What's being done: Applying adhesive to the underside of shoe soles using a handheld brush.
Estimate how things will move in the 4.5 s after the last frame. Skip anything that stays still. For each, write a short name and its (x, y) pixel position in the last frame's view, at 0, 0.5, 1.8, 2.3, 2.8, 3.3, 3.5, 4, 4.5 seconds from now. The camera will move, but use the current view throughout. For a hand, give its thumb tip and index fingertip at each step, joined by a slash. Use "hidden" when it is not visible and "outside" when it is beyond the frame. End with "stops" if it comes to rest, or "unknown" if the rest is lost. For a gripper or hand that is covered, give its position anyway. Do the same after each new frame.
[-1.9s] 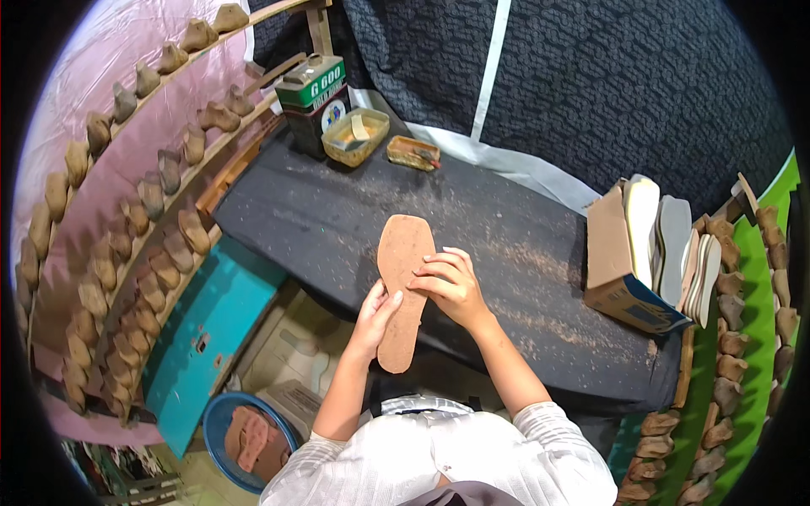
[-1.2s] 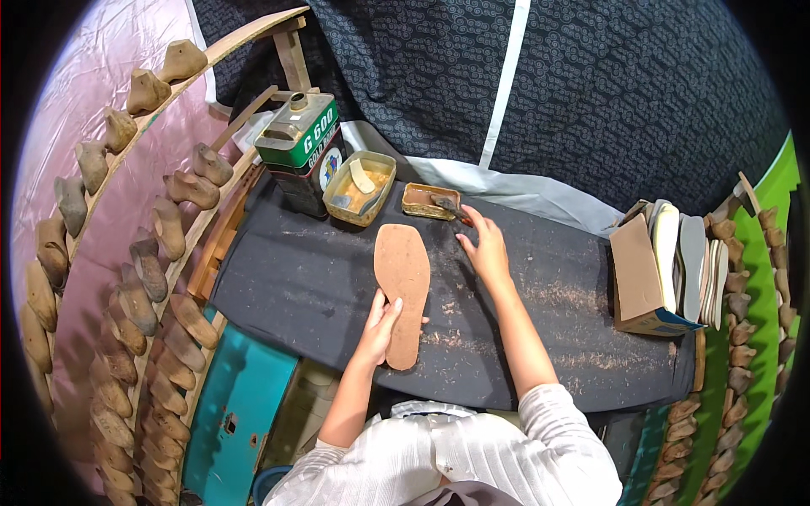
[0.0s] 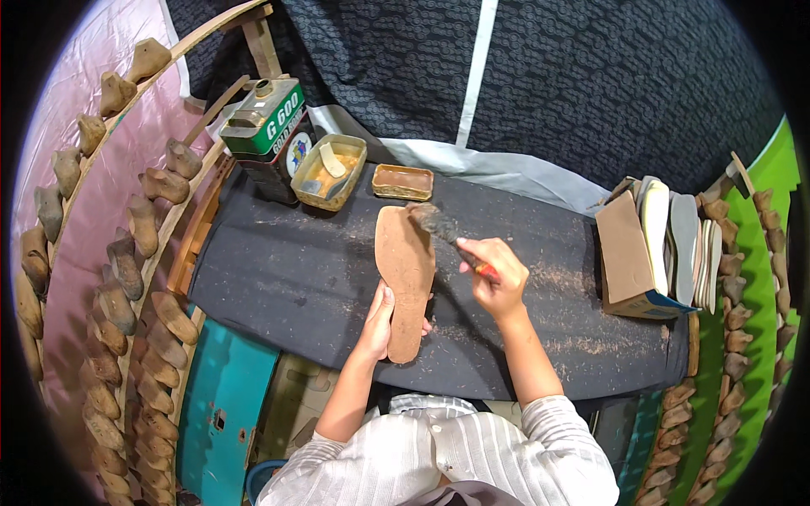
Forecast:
tan shoe sole: (408, 280) (425, 289) (400, 295) (402, 292) (399, 285) (396, 281) (383, 267) (384, 279) (382, 257)
red-handled glue brush: (453, 243) (459, 287) (424, 299) (423, 275) (423, 272) (410, 271) (405, 311) (421, 285) (426, 314)
left hand: (385, 284)/(404, 273) (405, 295)/(422, 279) (382, 305)/(398, 287) (386, 307)/(404, 288) (382, 300)/(396, 279) (379, 295)/(396, 275) (365, 289)/(376, 268) (372, 293)/(387, 272) (361, 275)/(369, 255)
right hand: (465, 256)/(464, 241) (465, 303)/(463, 285) (439, 310)/(427, 294) (434, 292)/(428, 276) (438, 289)/(428, 273) (421, 293)/(414, 272) (423, 324)/(407, 312) (437, 303)/(426, 288) (441, 329)/(433, 321)

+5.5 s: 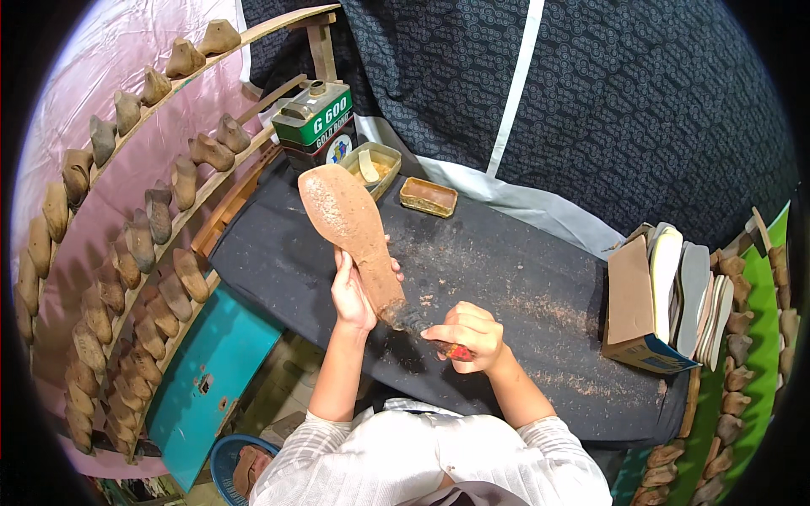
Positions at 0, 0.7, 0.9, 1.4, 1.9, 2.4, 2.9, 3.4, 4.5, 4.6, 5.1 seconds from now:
tan shoe sole: (358, 239) (344, 234) (352, 240) (351, 250) (374, 261) (357, 248) (341, 240) (342, 237) (338, 225) (334, 222) (345, 225)
red-handled glue brush: (425, 331) (417, 338) (437, 327) (415, 335) (395, 230) (403, 210) (376, 202) (374, 196) (374, 245) (369, 264) (369, 245)
left hand: (342, 249)/(359, 228) (331, 248)/(341, 223) (335, 254)/(348, 232) (330, 265)/(346, 244) (354, 280)/(373, 258) (336, 269)/(353, 255) (322, 260)/(338, 245) (323, 255)/(339, 242) (321, 237)/(341, 224) (311, 231)/(330, 220) (327, 233)/(346, 222)
right hand: (435, 351)/(427, 333) (430, 353)/(421, 340) (449, 342)/(443, 326) (428, 348)/(417, 338) (411, 252)/(400, 234) (413, 235)/(406, 209) (385, 229)/(375, 198) (385, 224)/(375, 194) (387, 268)/(376, 241) (386, 283)/(373, 260) (381, 270)/(371, 246)

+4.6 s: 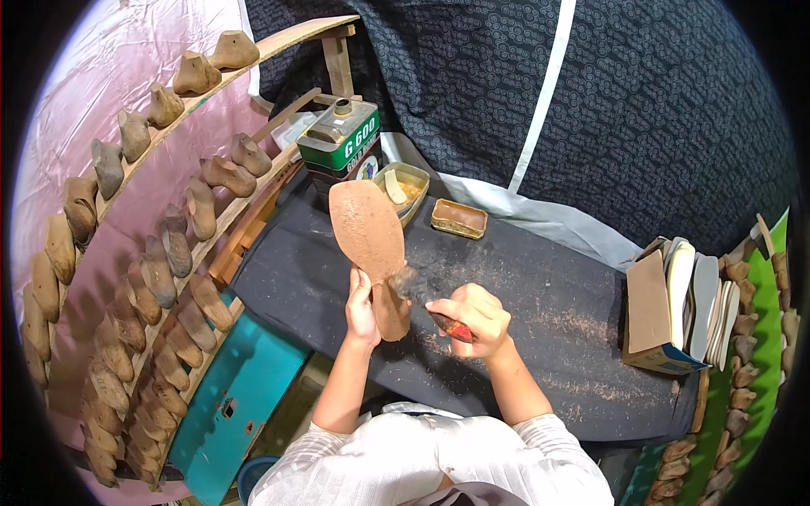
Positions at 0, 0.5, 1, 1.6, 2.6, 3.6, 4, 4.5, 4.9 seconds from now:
tan shoe sole: (376, 254) (388, 257) (379, 246) (380, 235) (382, 237) (380, 253) (402, 265) (396, 266) (358, 258)
red-handled glue brush: (428, 304) (427, 285) (427, 308) (435, 321) (461, 347) (460, 329) (435, 313) (449, 293) (439, 347)
left hand: (354, 265)/(371, 251) (371, 267)/(387, 252) (357, 256)/(370, 237) (364, 248)/(377, 227) (364, 248)/(374, 226) (365, 263)/(375, 241) (386, 281)/(399, 261) (381, 281)/(395, 262) (343, 269)/(353, 250)
right hand: (443, 320)/(434, 301) (438, 307)/(433, 288) (438, 324)/(433, 309) (447, 337)/(443, 323) (471, 359)/(469, 344) (465, 347)/(463, 330) (446, 328)/(442, 314) (457, 312)/(453, 295) (464, 353)/(449, 342)

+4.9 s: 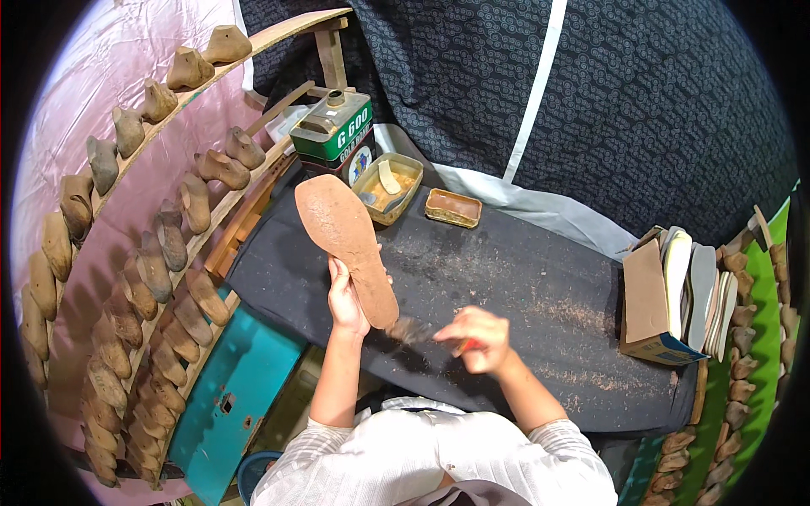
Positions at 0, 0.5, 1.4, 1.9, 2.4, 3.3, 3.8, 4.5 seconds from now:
tan shoe sole: (353, 247) (368, 256) (389, 257) (397, 263) (396, 292) (322, 477) outside (297, 477)
red-handled glue brush: (434, 335) (464, 209) (477, 217) stops
left hand: (338, 258)/(348, 239) (350, 266)/(363, 248) (370, 264)/(385, 248) (375, 269)/(390, 254) (378, 307)/(375, 287) (330, 499)/(309, 484) outside (310, 487)/(285, 487)
right hand: (459, 341)/(444, 330) (480, 217)/(470, 204) (489, 237)/(488, 216) (424, 265)/(430, 247) (414, 298)/(411, 276) (334, 478)/(316, 461) outside (297, 474)/(294, 467)

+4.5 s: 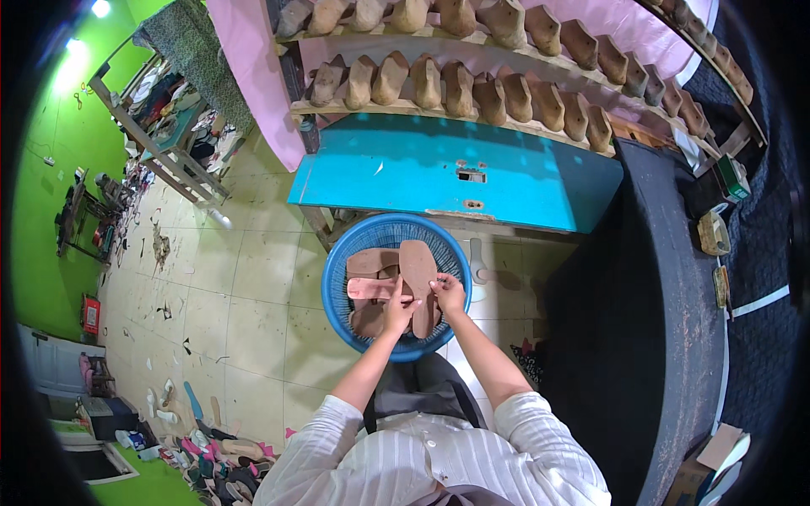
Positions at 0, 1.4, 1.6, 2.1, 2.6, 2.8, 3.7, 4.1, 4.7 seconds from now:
left hand: (421, 302)/(398, 275) (416, 314)/(413, 311) (437, 340)/(433, 336) (572, 428)/(573, 425) (644, 481)/(645, 478) (660, 483)/(663, 480) (688, 466)/(691, 464) (681, 470)/(683, 468) (695, 418)/(694, 412)
right hand: (429, 282)/(434, 275) (464, 318)/(470, 314) (499, 364)/(505, 362) (601, 491)/(602, 496) outside outside unknown

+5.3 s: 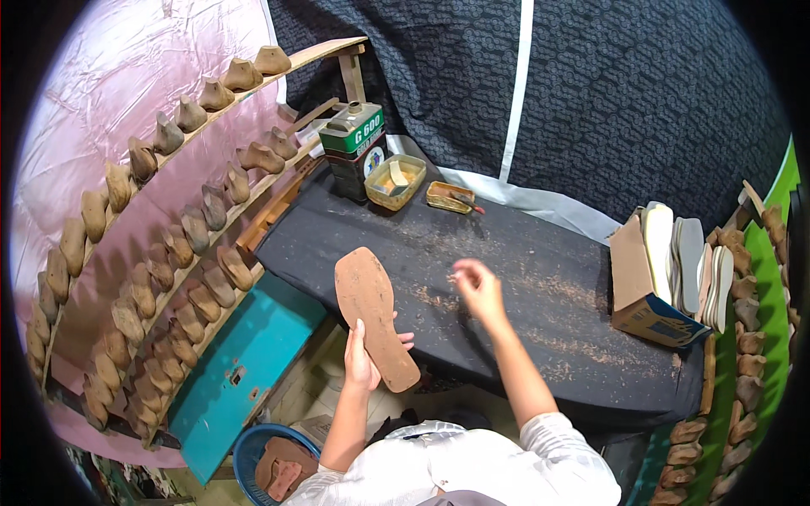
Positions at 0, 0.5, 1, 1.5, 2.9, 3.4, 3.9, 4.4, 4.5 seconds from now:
red-handled glue brush: (466, 202) (472, 201) (469, 192) (475, 186) (550, 275) (565, 294) (572, 303) (569, 309) (571, 297)
gray and tan shoe sole: (373, 316) (353, 295) (363, 275) (369, 280) (527, 273) (538, 264) (538, 262) (520, 253) (521, 249)
left hand: (356, 320)/(379, 309) (331, 300)/(369, 293) (334, 281)/(373, 274) (341, 285)/(382, 279) (473, 266)/(522, 273) (483, 263)/(534, 262) (485, 261)/(537, 258) (490, 249)/(529, 244) (493, 248)/(528, 241)
right hand: (457, 274)/(458, 266) (468, 209)/(485, 209) (468, 192)/(474, 188) (483, 193)/(484, 186) (533, 307)/(541, 290) (548, 325)/(554, 309) (557, 332)/(561, 315) (554, 334)/(560, 316) (552, 329)/(560, 310)

